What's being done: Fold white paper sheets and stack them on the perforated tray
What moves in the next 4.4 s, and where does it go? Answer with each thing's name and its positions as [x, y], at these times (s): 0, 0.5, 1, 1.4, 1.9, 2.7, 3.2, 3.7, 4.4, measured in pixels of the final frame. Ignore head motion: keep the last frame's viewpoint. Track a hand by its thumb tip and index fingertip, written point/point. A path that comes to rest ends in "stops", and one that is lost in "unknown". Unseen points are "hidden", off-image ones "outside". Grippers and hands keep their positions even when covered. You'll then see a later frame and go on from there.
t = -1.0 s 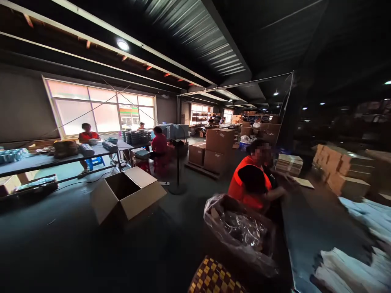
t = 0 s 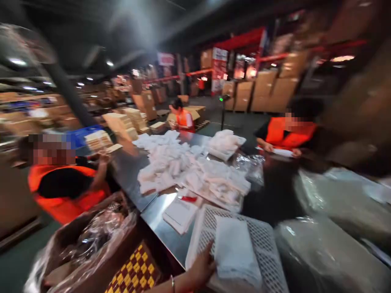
white paper sheet: hidden [232, 263] [231, 257] [231, 256] [235, 239] [232, 244] [229, 242] [231, 247] [230, 250]

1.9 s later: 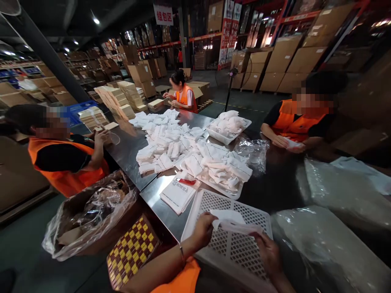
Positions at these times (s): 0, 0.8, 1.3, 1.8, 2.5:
white paper sheet: [232, 222] [229, 225] [227, 224] [227, 228] [226, 229]
left hand: [212, 225]/[219, 226] [211, 225]/[218, 227] [212, 226]/[215, 236] [209, 218]/[211, 229] [206, 216]/[208, 222]
right hand: [254, 231]/[248, 234] [244, 227]/[241, 231] [246, 237]/[244, 242] [246, 240]/[244, 245] [242, 239]/[243, 244]

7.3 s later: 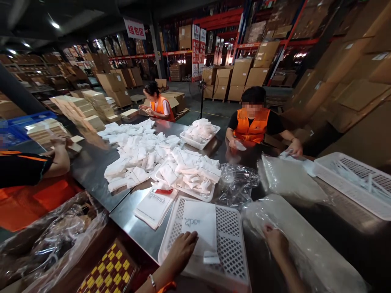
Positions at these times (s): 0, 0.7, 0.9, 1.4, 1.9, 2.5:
white printed paper sheet: [199, 229] [198, 218] [194, 218] [190, 217] [193, 220] [196, 231]
thin translucent plastic sheet: [263, 224] [228, 243] [228, 238] [225, 234] [208, 253] [178, 212]
left hand: [194, 240]/[198, 239] [190, 236]/[193, 233] [185, 230]/[188, 230] [187, 233]/[187, 236] [189, 231]/[190, 235] [182, 232]/[193, 222]
right hand: [264, 227]/[262, 228] [218, 254]/[214, 240] [220, 252]/[214, 238] [214, 239]/[214, 223] [200, 261]/[200, 258] [201, 238]/[195, 241]

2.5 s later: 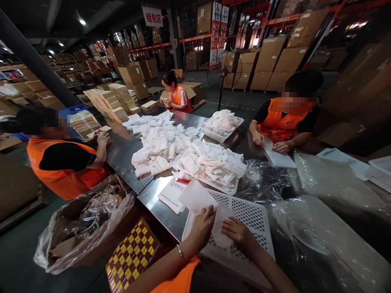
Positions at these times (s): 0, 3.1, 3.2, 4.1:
white printed paper sheet: [221, 224] [224, 229] [227, 232] [224, 230]
left hand: [206, 223]/[217, 215] [220, 239]/[220, 221] [225, 234]/[224, 223] [215, 245]/[222, 242]

